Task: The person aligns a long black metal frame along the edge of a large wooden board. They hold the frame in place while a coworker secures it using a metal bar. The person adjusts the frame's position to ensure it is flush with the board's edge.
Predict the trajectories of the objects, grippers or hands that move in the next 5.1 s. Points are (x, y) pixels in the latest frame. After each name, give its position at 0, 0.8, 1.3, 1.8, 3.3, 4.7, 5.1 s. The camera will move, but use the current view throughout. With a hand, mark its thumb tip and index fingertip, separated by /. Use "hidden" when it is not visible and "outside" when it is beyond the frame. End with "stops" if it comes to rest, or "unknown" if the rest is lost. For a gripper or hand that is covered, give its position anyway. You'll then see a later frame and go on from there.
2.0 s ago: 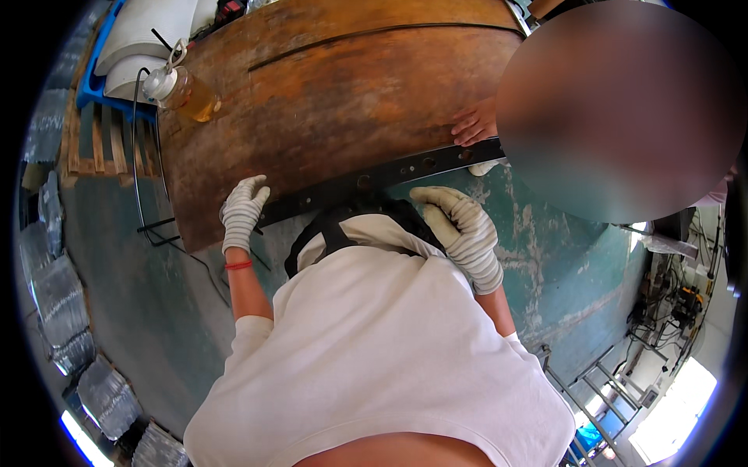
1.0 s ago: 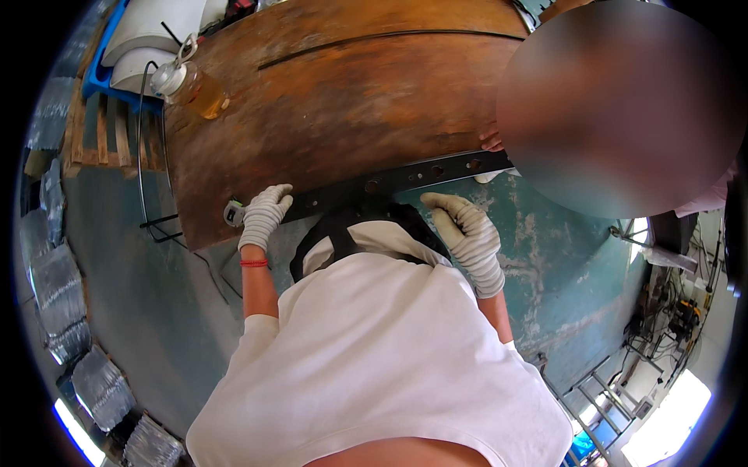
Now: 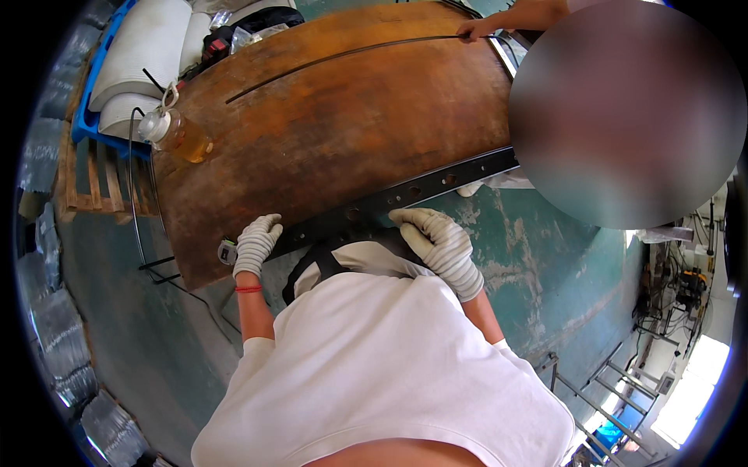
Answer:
left hand: (280, 227)/(277, 217) (298, 235)/(296, 225) (299, 236)/(296, 226) (299, 231)/(297, 220) (315, 237)/(314, 212) (318, 240)/(312, 212) (307, 232)/(305, 210)
right hand: (410, 227)/(402, 215) (407, 230)/(401, 217) (448, 257)/(466, 224) (409, 329)/(448, 296) (385, 216)/(384, 183) (379, 220)/(381, 189) (391, 225)/(390, 206)

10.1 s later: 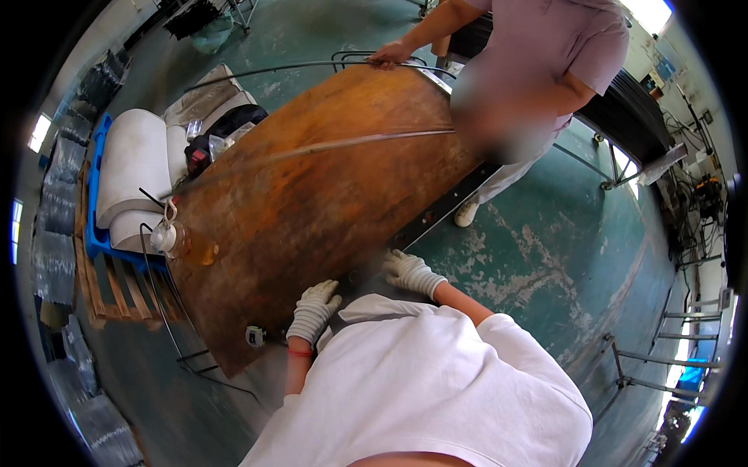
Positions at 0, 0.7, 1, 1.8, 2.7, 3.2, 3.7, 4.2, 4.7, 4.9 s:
long black perforated metal bar: (367, 262) (368, 269) (368, 268) (368, 266) (369, 267) (359, 275) (356, 280) (360, 276) (370, 271) (368, 270)
left hand: (339, 300)/(335, 284) (342, 301)/(340, 285) (341, 301)/(339, 285) (340, 301)/(337, 284) (340, 299)/(337, 282) (334, 304)/(321, 281) (324, 296)/(321, 282) (323, 292)/(322, 283) (324, 292)/(321, 286) (319, 293)/(312, 290)
right hand: (389, 280)/(386, 267) (391, 278)/(387, 266) (390, 279)/(386, 264) (391, 278)/(387, 265) (390, 277)/(386, 266) (381, 276)/(374, 251) (377, 279)/(367, 253) (390, 275)/(382, 259) unknown

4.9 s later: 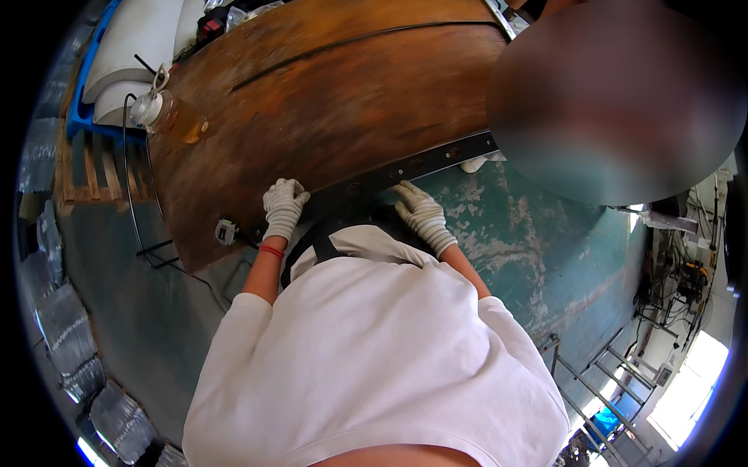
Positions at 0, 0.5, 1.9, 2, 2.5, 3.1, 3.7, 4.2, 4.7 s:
left hand: (307, 197)/(301, 192) (301, 199)/(295, 192) (320, 214)/(316, 186) (317, 217)/(313, 189) (298, 210)/(297, 208) (309, 203)/(309, 200) (323, 212)/(319, 202) (315, 221)/(309, 205) (291, 243)/(281, 215)
right hand: (399, 205)/(397, 188) (400, 205)/(399, 189) (400, 193)/(401, 166) (398, 196)/(398, 172) (418, 200)/(414, 196) (433, 206)/(430, 204) (454, 243)/(451, 243) (439, 219)/(434, 217) (356, 226)/(355, 210)

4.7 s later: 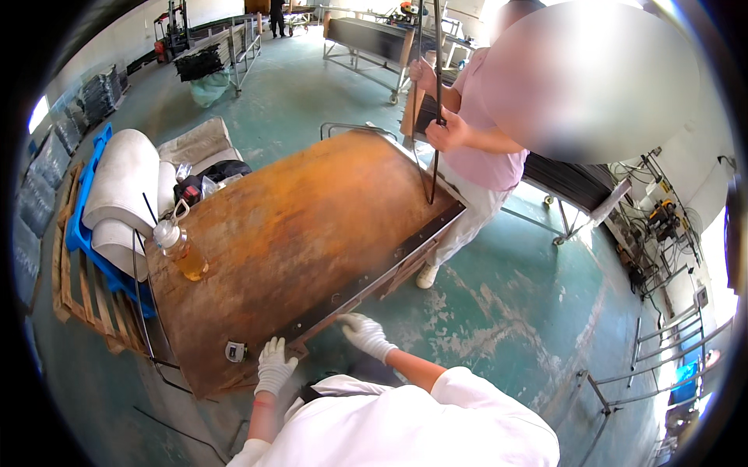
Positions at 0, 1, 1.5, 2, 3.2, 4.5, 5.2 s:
left hand: (293, 361)/(280, 339) (292, 358)/(283, 340) (293, 360)/(283, 339) (293, 360)/(283, 340) (311, 326)/(296, 307) (303, 327)/(300, 317) (312, 330)/(308, 319)
right hand: (345, 327)/(341, 317) (323, 342)/(314, 320) (323, 340)/(315, 319) (322, 342)/(314, 320) (362, 288)/(356, 277) (363, 291)/(357, 270) (364, 294)/(359, 272)

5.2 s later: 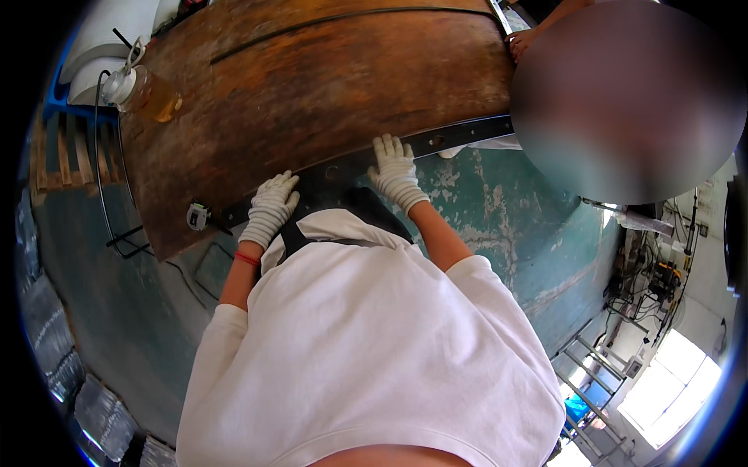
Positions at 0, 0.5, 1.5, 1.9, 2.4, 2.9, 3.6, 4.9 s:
left hand: (295, 195)/(294, 178) (296, 191)/(295, 178) (289, 194)/(287, 179) (285, 196)/(284, 180) (287, 201)/(283, 184) (284, 196)/(281, 180) (283, 182)/(284, 163) (270, 166)/(272, 146)
right hand: (373, 169)/(379, 138) (369, 171)/(379, 138) (341, 178)/(348, 159) (333, 186)/(336, 179) (338, 179)/(343, 155) (342, 188)/(347, 170) (328, 200)/(331, 188) (331, 197)/(333, 187)

